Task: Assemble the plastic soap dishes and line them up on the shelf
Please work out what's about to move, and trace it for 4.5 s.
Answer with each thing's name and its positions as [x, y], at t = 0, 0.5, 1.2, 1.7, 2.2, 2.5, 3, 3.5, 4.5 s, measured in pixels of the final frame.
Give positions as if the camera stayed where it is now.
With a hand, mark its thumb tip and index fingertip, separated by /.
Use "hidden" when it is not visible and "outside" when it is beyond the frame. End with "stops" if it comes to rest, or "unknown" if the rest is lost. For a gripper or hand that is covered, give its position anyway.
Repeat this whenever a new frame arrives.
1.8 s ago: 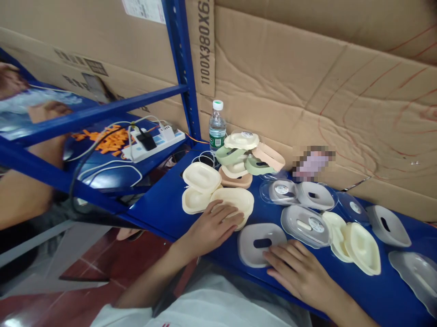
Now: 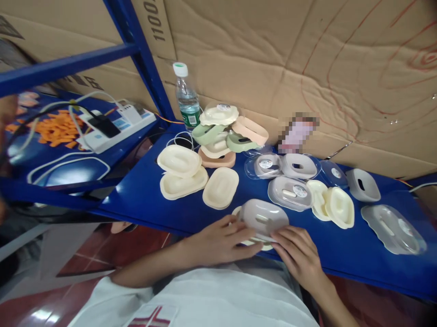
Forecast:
grey slotted soap dish shell: [264, 219] [257, 222] [256, 220] [253, 221] [253, 222] [252, 221] [249, 225] [252, 220] [398, 184]
clear lid with sticker: [263, 165] [263, 165] [263, 165] [263, 165] [262, 166] [266, 174] [251, 219] [254, 217] [405, 182]
left hand: [245, 244]/[259, 243] [238, 238]/[247, 228] [239, 236]/[248, 228] [238, 237]/[244, 229] [237, 237]/[240, 231] [235, 236]/[241, 228] [236, 236]/[250, 216] [239, 237]/[251, 215] [237, 231]/[247, 217]
right hand: [277, 245]/[271, 237] [267, 245]/[259, 237] [281, 237]/[276, 220] [292, 212]/[300, 188] [264, 179]/[257, 152] [266, 188]/[261, 166] [256, 247]/[254, 219] [256, 242]/[259, 217] [392, 194]/[432, 180]

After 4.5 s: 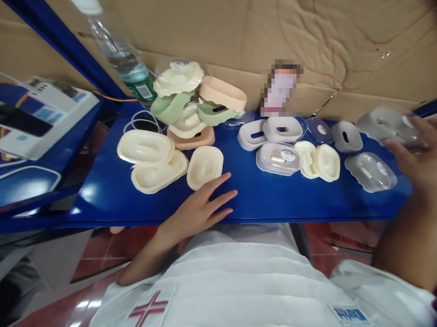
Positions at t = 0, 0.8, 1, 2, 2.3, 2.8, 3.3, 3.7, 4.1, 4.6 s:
grey slotted soap dish shell: [388, 128] [369, 134] stops
clear lid with sticker: [392, 125] [371, 131] stops
grey slotted soap dish shell: [347, 136] [342, 135] [340, 133] [246, 185] [249, 187] [244, 188] [242, 198] [241, 197] [246, 199] [254, 197]
cream soap dish tray: [205, 168] [205, 168] [205, 168] [205, 168] [205, 166] [207, 169] [225, 181] [223, 175] [213, 168] [228, 182]
left hand: [229, 209]/[236, 194] [228, 208]/[236, 196] [228, 209]/[236, 197] [227, 206]/[232, 198] [219, 190]/[224, 178] [210, 189]/[223, 183] [218, 204]/[232, 200] [214, 196]/[227, 193] [206, 188]/[220, 186] [221, 202]/[232, 203]
right hand: [374, 141]/[413, 119] [343, 137]/[346, 136] [335, 140]/[341, 136] [252, 204]/[249, 197] [254, 203]/[253, 201] [248, 213]/[239, 196] [252, 209]/[244, 202] [248, 216]/[242, 204] [251, 217]/[244, 207] [257, 213]/[249, 204]

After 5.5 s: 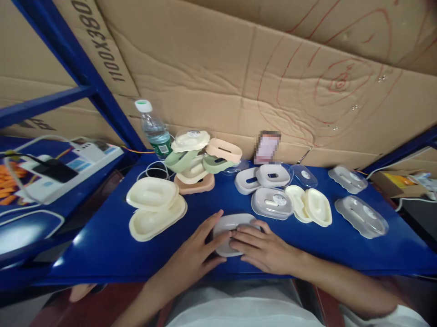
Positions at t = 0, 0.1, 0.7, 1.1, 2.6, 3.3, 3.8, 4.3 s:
clear lid with sticker: [191, 137] [191, 137] [191, 137] [191, 137] [190, 135] [244, 213] [236, 224] [234, 224]
left hand: [219, 252]/[231, 233] [219, 254]/[231, 233] [224, 259]/[230, 234] [224, 258]/[230, 235] [222, 258]/[231, 235] [221, 250]/[215, 211] [222, 251]/[220, 215] [221, 250]/[222, 217]
right hand: [242, 258]/[230, 245] [243, 254]/[230, 244] [247, 251]/[234, 244] [247, 252]/[233, 245] [196, 146]/[194, 130] [264, 234]/[254, 214] [247, 246]/[236, 226] [251, 244]/[239, 225]

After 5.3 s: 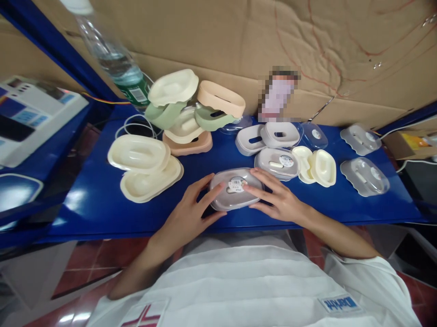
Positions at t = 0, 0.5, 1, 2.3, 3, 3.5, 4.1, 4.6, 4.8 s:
grey slotted soap dish shell: [236, 190] [237, 193] [353, 119] [336, 135] [338, 135] stops
clear lid with sticker: [236, 186] [237, 189] [360, 112] [338, 131] [341, 131] stops
cream soap dish tray: [139, 153] [139, 153] [139, 153] [139, 153] [139, 153] [139, 153] [238, 191] [244, 187] [244, 187]
cream soap dish tray: [152, 181] [152, 181] [152, 181] [152, 181] [152, 181] [148, 183] [226, 214] [190, 183] [185, 184]
left hand: [221, 209]/[224, 183] [224, 216]/[222, 186] [217, 213]/[227, 196] [224, 216]/[232, 206] [227, 216]/[233, 205] [189, 196]/[191, 181] [222, 229]/[233, 213] [190, 199]/[195, 181] [211, 207]/[223, 194]
right hand: [252, 204]/[245, 187] [252, 207]/[245, 188] [340, 138]/[376, 112] [335, 142]/[347, 132] [344, 148]/[340, 130] [305, 162]/[307, 138] [249, 227]/[236, 201] [281, 179]/[259, 170] [294, 143]/[281, 134]

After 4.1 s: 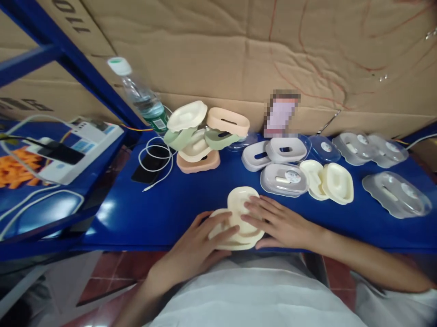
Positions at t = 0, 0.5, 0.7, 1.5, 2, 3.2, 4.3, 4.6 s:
cream soap dish tray: [232, 232] [199, 199] [194, 199] stops
grey slotted soap dish shell: [286, 149] [286, 149] [285, 148] [244, 207] [245, 207] [247, 209] stops
clear lid with sticker: [300, 146] [300, 146] [300, 146] [300, 146] [296, 148] [247, 206] [243, 211] [242, 209]
left hand: [228, 248]/[238, 232] [198, 215]/[203, 198] [217, 224]/[229, 211] [229, 227]/[234, 218] [229, 227]/[233, 219] [228, 228]/[236, 207] stops
right hand: [256, 247]/[242, 218] [288, 196]/[263, 187] [301, 158]/[287, 150] [257, 221]/[246, 217] [307, 158]/[298, 153] [275, 209]/[268, 187] [266, 223]/[256, 208] [266, 222]/[255, 207]

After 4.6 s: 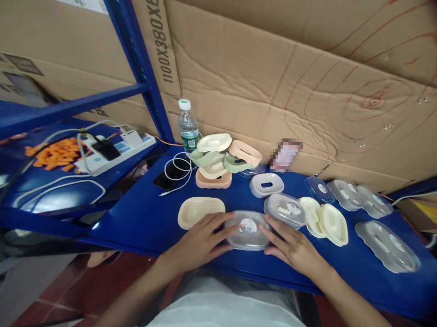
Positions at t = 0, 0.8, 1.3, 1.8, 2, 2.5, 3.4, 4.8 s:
grey slotted soap dish shell: [249, 233] [245, 230] [246, 231] [247, 231] [246, 226] [245, 220] [246, 221] [245, 231]
clear lid with sticker: [249, 228] [246, 225] [246, 225] [247, 225] [246, 220] [246, 215] [246, 216] [245, 226]
left hand: [230, 245]/[241, 227] [228, 242]/[240, 227] [227, 240]/[239, 226] [228, 240]/[240, 224] [228, 238]/[239, 220] [228, 236]/[240, 217] [228, 238]/[240, 218] [230, 245]/[236, 227]
right hand: [266, 248]/[261, 227] [264, 246]/[257, 224] [261, 245]/[253, 227] [263, 244]/[256, 227] [263, 240]/[254, 226] [266, 234]/[256, 218] [264, 235]/[256, 215] [264, 246]/[255, 227]

